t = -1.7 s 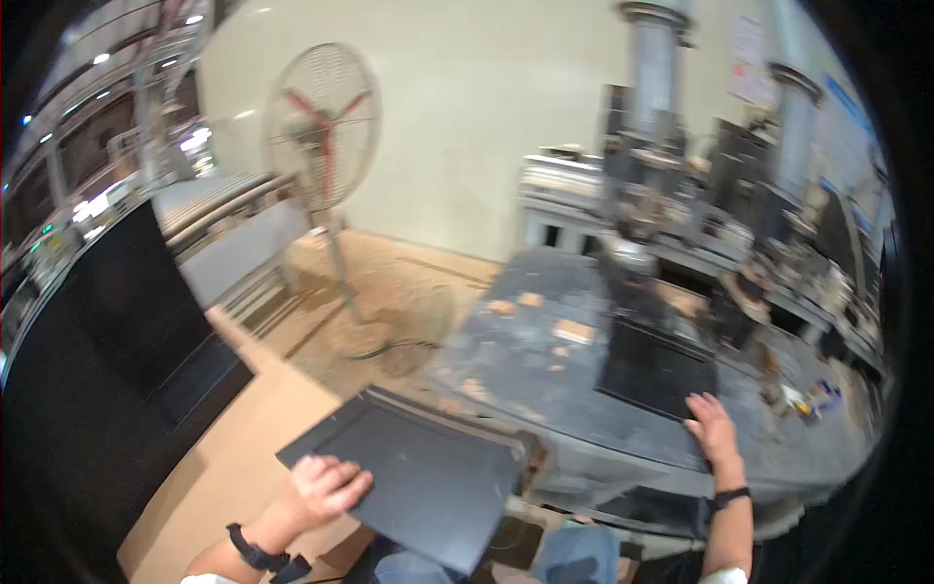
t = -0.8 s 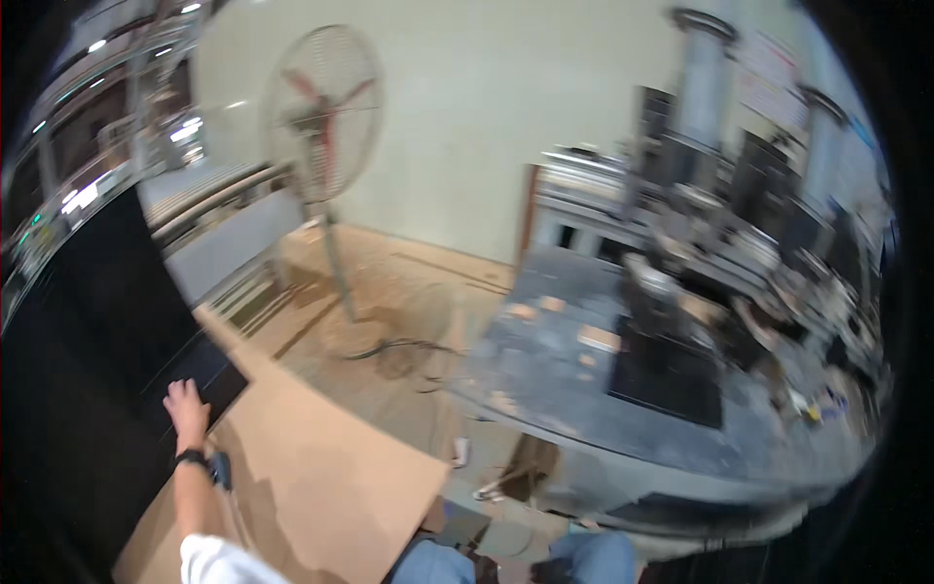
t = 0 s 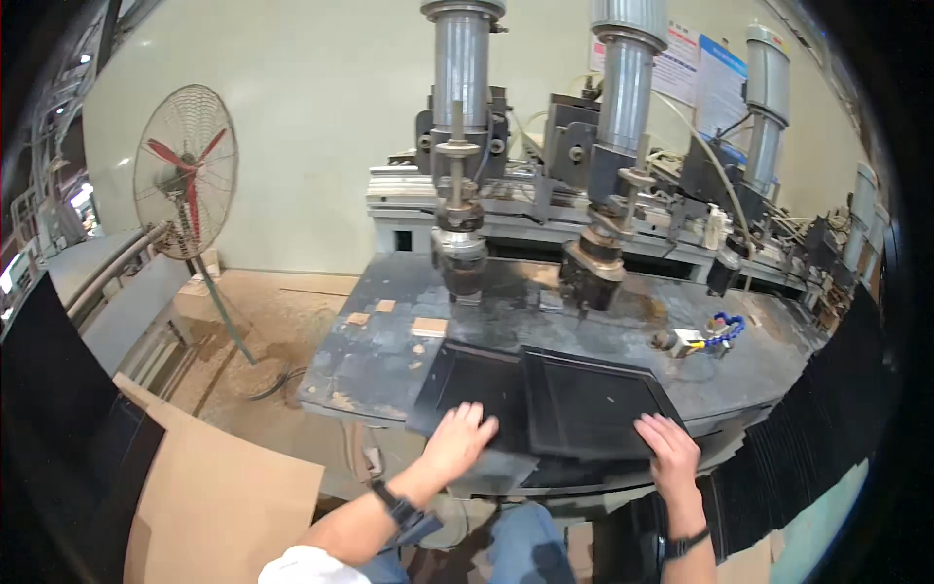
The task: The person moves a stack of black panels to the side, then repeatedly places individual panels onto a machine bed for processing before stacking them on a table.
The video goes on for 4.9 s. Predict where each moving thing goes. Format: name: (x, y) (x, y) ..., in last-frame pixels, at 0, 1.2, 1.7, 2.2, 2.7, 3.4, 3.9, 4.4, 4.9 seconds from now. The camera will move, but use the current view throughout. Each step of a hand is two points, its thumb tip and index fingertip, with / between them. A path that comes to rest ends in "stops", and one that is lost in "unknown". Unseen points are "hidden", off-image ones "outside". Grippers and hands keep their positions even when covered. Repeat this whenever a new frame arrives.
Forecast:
black panel: (474, 397) (120, 438) (116, 436) (116, 436) (116, 436) hidden hidden hidden hidden
black panel: (595, 404) (542, 344) (507, 345) (455, 455) (128, 441) hidden hidden (106, 439) hidden
black panel: hidden hidden (706, 502) (554, 378) (530, 333) (502, 349) (501, 345) (403, 486) (107, 438)
black panel: hidden hidden hidden hidden hidden (689, 513) (707, 480) (528, 361) (529, 332)
left hand: (483, 449)/(489, 420) (134, 467)/(117, 454) (511, 392)/(499, 358) (414, 491)/(433, 480) (137, 476)/(133, 459) unknown
right hand: (656, 444)/(642, 425) (683, 483)/(703, 469) (699, 556)/(711, 534) (592, 410)/(578, 390) (553, 378)/(548, 354) (657, 550)/(694, 524) (701, 548)/(712, 521) (563, 406)/(555, 383) (571, 373)/(565, 350)

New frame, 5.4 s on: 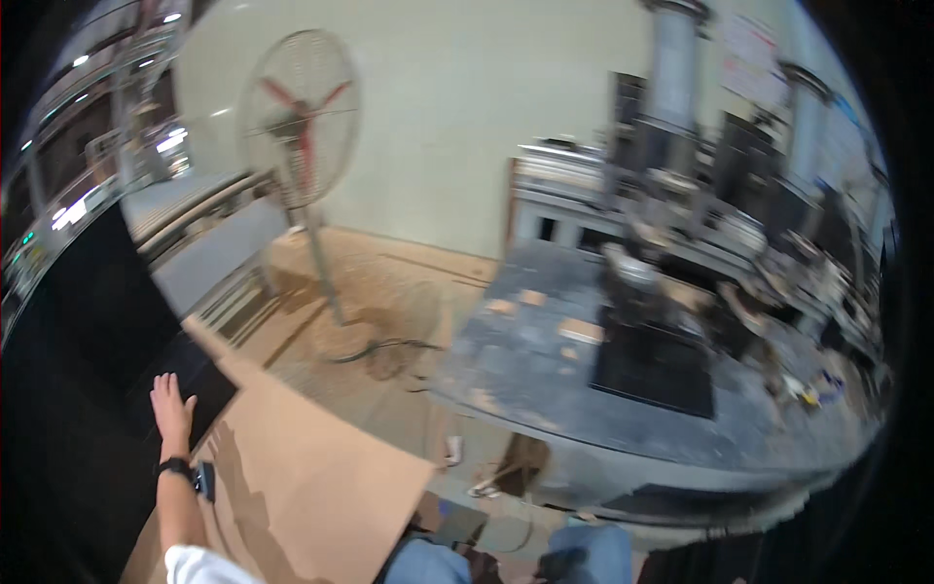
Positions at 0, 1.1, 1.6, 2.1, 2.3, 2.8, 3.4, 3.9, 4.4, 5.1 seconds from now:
black panel: (185, 380) (174, 407) hidden hidden hidden hidden hidden hidden hidden hidden
black panel: (652, 368) (494, 506) (176, 376) (175, 375) (175, 375) (175, 375) (175, 375) hidden hidden hidden
black panel: hidden (675, 382) (644, 361) (656, 368) (656, 368) (656, 378) (254, 417) (177, 360) hidden hidden
black panel: hidden hidden hidden hidden (727, 565) (769, 473) (654, 357) (665, 365) stops
left hand: (190, 402)/(171, 376) (443, 530)/(466, 523) (179, 409)/(174, 392) (188, 397)/(165, 376) (343, 381)/(343, 352) (652, 444)/(643, 392) (228, 457)/(231, 437) (181, 394)/(167, 380) unknown
right hand: outside/(741, 581) (688, 435)/(692, 405) (699, 410)/(702, 382) outside outside (766, 546)/(776, 521) (685, 412)/(685, 386) (685, 411)/(683, 395) (643, 406)/(652, 392) outside

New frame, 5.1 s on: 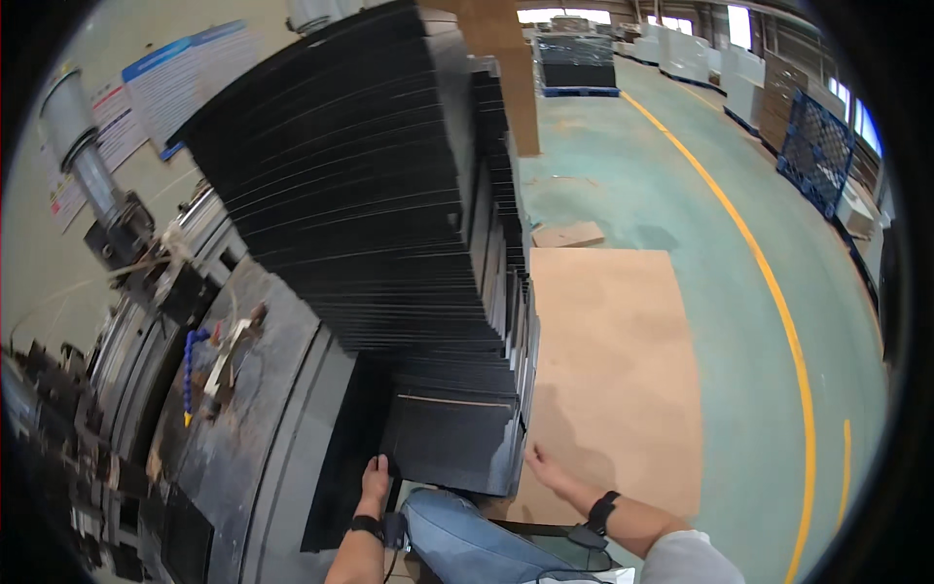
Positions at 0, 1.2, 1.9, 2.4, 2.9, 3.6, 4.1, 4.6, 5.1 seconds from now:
tall stack of black panels: (387, 204) (402, 235) (412, 253) (425, 255) (429, 262) (375, 217) (335, 247) (303, 288) (406, 313)
black panel: hidden hidden hidden hidden hidden hidden (282, 129) (223, 237) (369, 165)
left hand: (387, 454)/(384, 456) (347, 326)/(365, 325) (385, 367)/(401, 369) (384, 370)/(404, 373) (388, 367)/(405, 368) (374, 347)/(384, 351) (376, 365)/(384, 372) (371, 386)/(379, 394) (393, 440)/(404, 446)
right hand: (529, 452)/(541, 444) (537, 315)/(520, 311) (538, 353)/(523, 360) (543, 349)/(525, 357) (534, 376)/(519, 380) (534, 323)/(533, 324) (529, 333)/(523, 337) (518, 375)/(509, 379) (594, 384)/(602, 369)

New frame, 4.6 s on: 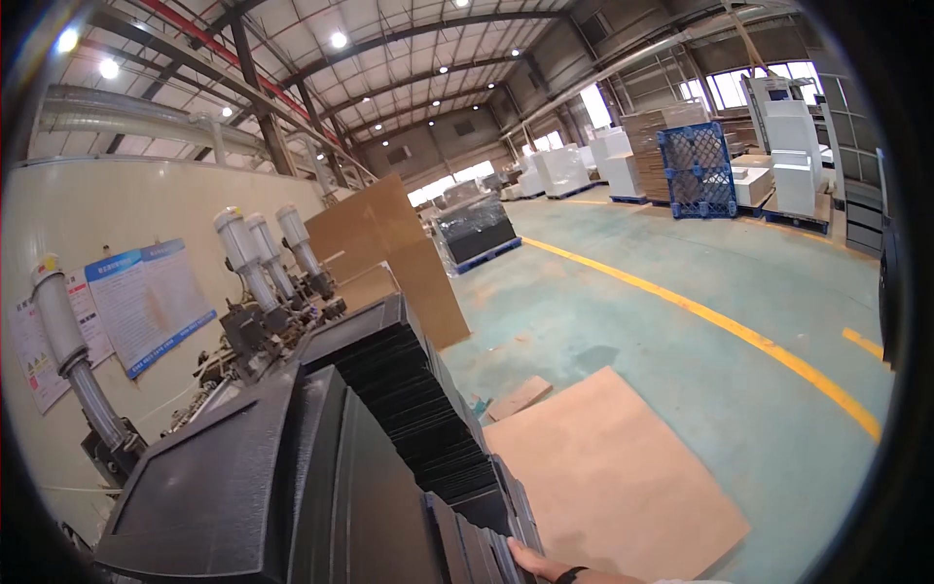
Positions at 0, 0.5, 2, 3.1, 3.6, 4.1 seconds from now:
tall stack of black panels: (292, 518) (390, 522) hidden hidden hidden hidden
black panel: (204, 474) (318, 407) hidden hidden hidden hidden
right hand: (509, 538)/(504, 544) (574, 515)/(577, 501) unknown

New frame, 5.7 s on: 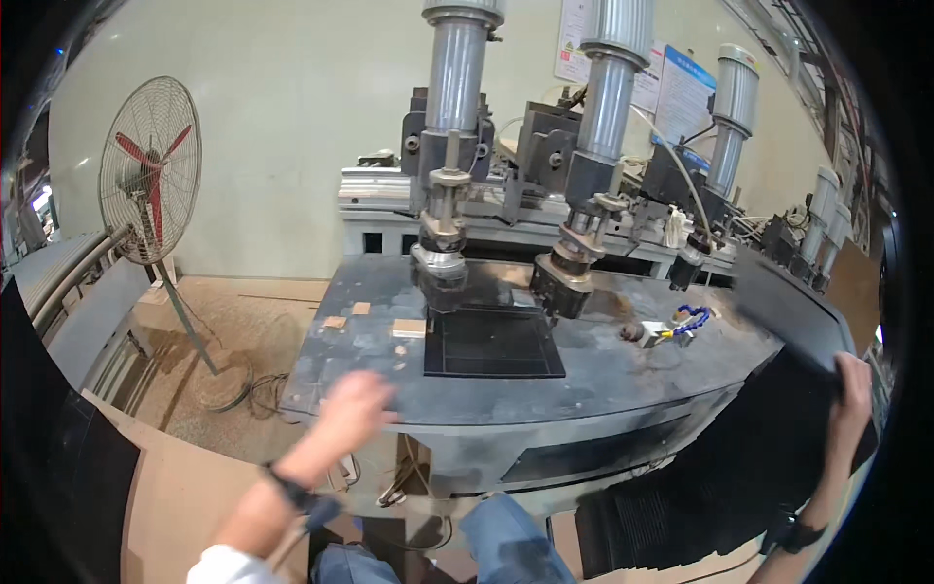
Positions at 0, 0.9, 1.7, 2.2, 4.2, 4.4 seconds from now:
black panel: (492, 343) (179, 485) (55, 444) (74, 426) hidden hidden
black panel: (788, 310) (485, 338) (488, 345) (488, 345) (47, 446) (48, 448)
left hand: (390, 417)/(386, 388) (188, 523)/(187, 499) (83, 469)/(61, 454) (373, 404)/(372, 374) (71, 477)/(56, 468) (114, 429)/(103, 412)
right hand: (848, 391)/(846, 361) (527, 376)/(526, 352) unknown

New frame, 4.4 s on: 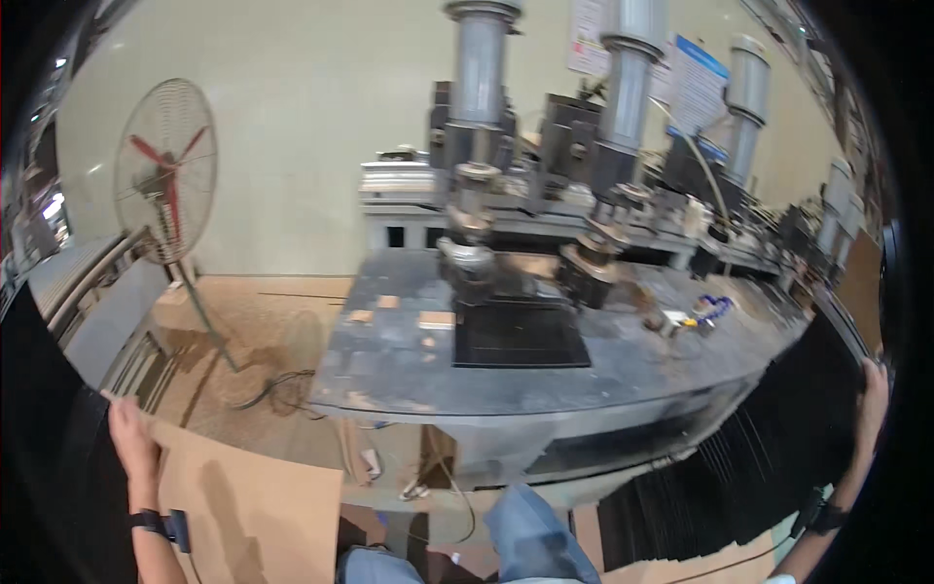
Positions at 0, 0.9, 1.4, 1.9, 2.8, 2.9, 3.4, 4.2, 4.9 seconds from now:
black panel: (520, 334) (391, 494) (56, 454) (90, 419) (90, 419) (90, 419) hidden hidden hidden
black panel: hidden (526, 335) (528, 334) (528, 334) (451, 498) (328, 510) (76, 427) (97, 436) (97, 436)
black panel: hidden hidden hidden hidden (548, 343) (523, 334) (526, 340) (523, 338) (387, 510)
black panel: hidden hidden hidden hidden hidden hidden hidden (770, 337) (532, 337)
left hand: (155, 412)/(144, 395) (335, 539)/(349, 528) (107, 453)/(99, 443) (147, 408)/(140, 393) (387, 529)/(408, 518) (283, 545)/(292, 538) (94, 446)/(89, 434) (522, 399)/(510, 366) (342, 549)/(360, 540)

